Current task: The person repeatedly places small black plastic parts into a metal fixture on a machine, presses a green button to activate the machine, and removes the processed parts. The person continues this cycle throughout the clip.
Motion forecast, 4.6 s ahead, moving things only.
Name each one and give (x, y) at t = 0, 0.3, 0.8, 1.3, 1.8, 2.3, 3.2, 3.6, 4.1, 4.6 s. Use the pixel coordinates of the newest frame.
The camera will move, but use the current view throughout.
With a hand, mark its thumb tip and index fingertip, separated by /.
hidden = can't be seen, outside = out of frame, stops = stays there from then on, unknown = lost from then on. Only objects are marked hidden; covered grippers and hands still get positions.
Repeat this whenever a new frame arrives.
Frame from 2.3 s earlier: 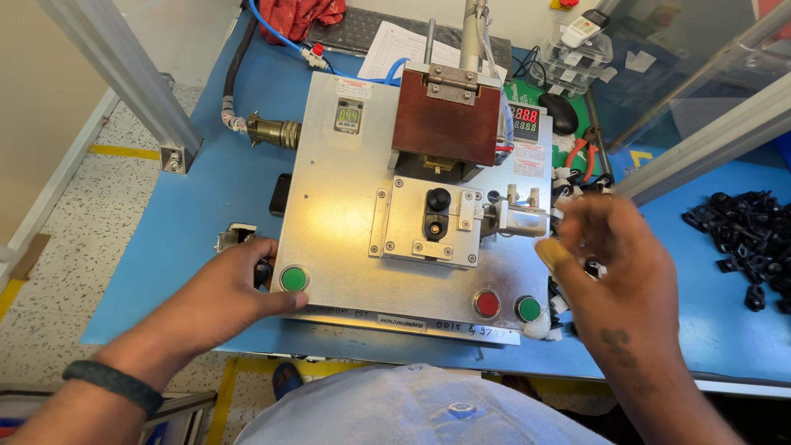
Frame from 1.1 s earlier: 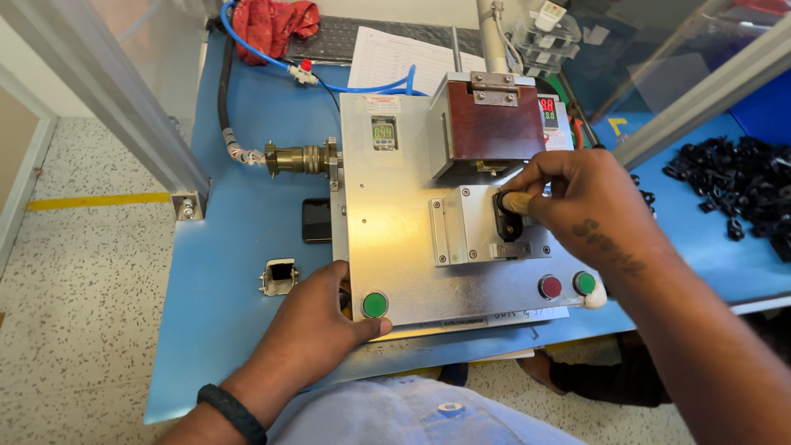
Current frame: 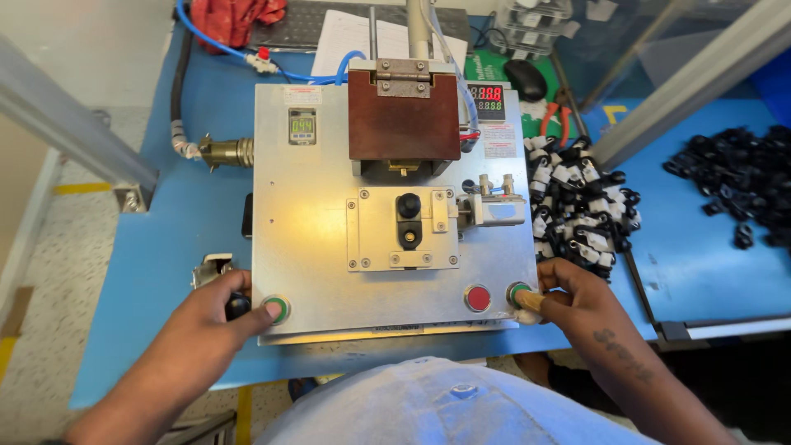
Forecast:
handful of black plastic parts: (237, 304) (240, 299) (359, 217) (355, 184) (150, 278) (225, 287) (225, 307) (182, 289) (228, 280) (228, 279)
black and white plastic part: (409, 220) (409, 220) (409, 220) (400, 191) (196, 269) hidden hidden hidden hidden hidden
black and white plastic part: hidden hidden (549, 216) (471, 170) (411, 209) (411, 214) (411, 214) (408, 215) (414, 211) (415, 216)
left hand: (284, 301)/(273, 292) (285, 296)/(272, 289) (409, 224)/(385, 195) (406, 189)/(388, 172) (191, 257)/(189, 251) (280, 297)/(267, 284) (247, 286)/(254, 280) (211, 273)/(218, 271) (255, 294)/(262, 283) (272, 305)/(269, 285)
right hand: (519, 293)/(523, 292) (520, 280)/(523, 277) (557, 214)/(561, 202) (494, 169)/(489, 149) (408, 263)/(395, 217) (527, 279)/(543, 252) (467, 225)/(468, 173) (416, 199)/(385, 182) (401, 199)/(390, 178) (399, 199)/(397, 180)

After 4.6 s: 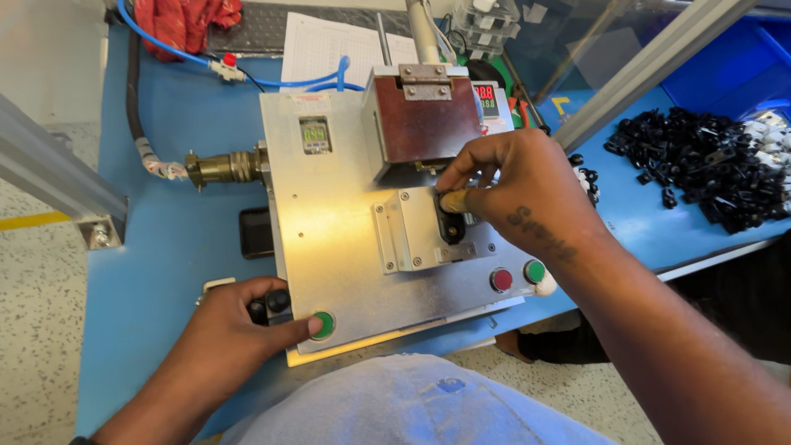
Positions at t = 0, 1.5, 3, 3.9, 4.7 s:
handful of black plastic parts: (268, 305) (284, 301) (258, 311) (268, 312) (211, 351)
black and white plastic part: (450, 216) (416, 212) hidden hidden hidden
left hand: (322, 323)/(307, 305) (338, 290)/(310, 287) (310, 305)/(286, 300) (315, 311)/(292, 299) (242, 321)/(238, 324)
right hand: (450, 201)/(445, 184) (540, 232)/(523, 222) (476, 275)/(468, 223) (539, 246)/(539, 228) (452, 205)/(447, 192)

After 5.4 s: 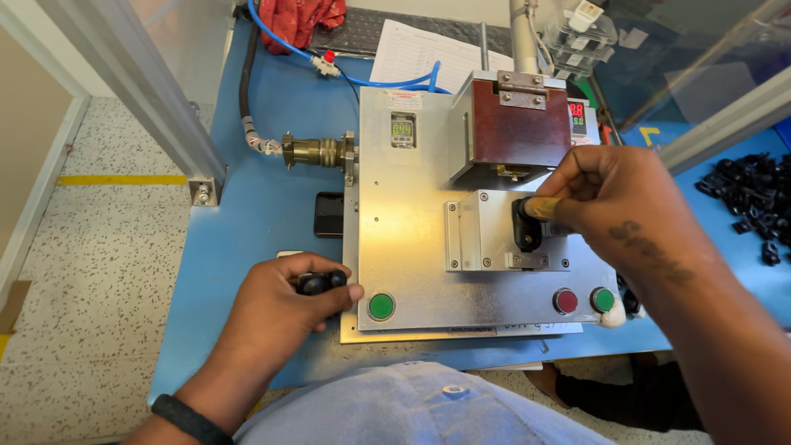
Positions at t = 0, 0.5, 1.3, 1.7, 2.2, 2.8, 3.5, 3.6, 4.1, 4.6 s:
handful of black plastic parts: (319, 283) (334, 290) (333, 294) (335, 295) (339, 291) (431, 245) (512, 185) (443, 200) (322, 338) (391, 382)
black and white plastic part: (526, 224) (511, 231) (511, 231) (511, 231) (511, 231) (511, 231) (516, 212) (458, 222) hidden hidden
black and white plastic part: hidden hidden hidden hidden hidden hidden (584, 197) (527, 227) (511, 233) (489, 220)
left hand: (364, 287)/(351, 284) (386, 303)/(343, 285) (379, 309)/(337, 284) (384, 308)/(341, 289) (384, 307)/(347, 288) (468, 244)/(440, 227) (529, 199)/(521, 179) (475, 210)/(458, 191) (345, 344)/(334, 318) (403, 390)/(384, 377)
right hand: (531, 211)/(542, 205) (608, 295)/(615, 289) (581, 302)/(577, 293) (579, 304)/(578, 297) (581, 299)/(581, 297) (583, 239)/(595, 231) (629, 206)/(612, 184) (569, 217)/(552, 195) (515, 219)/(512, 206) (586, 303)/(585, 291)

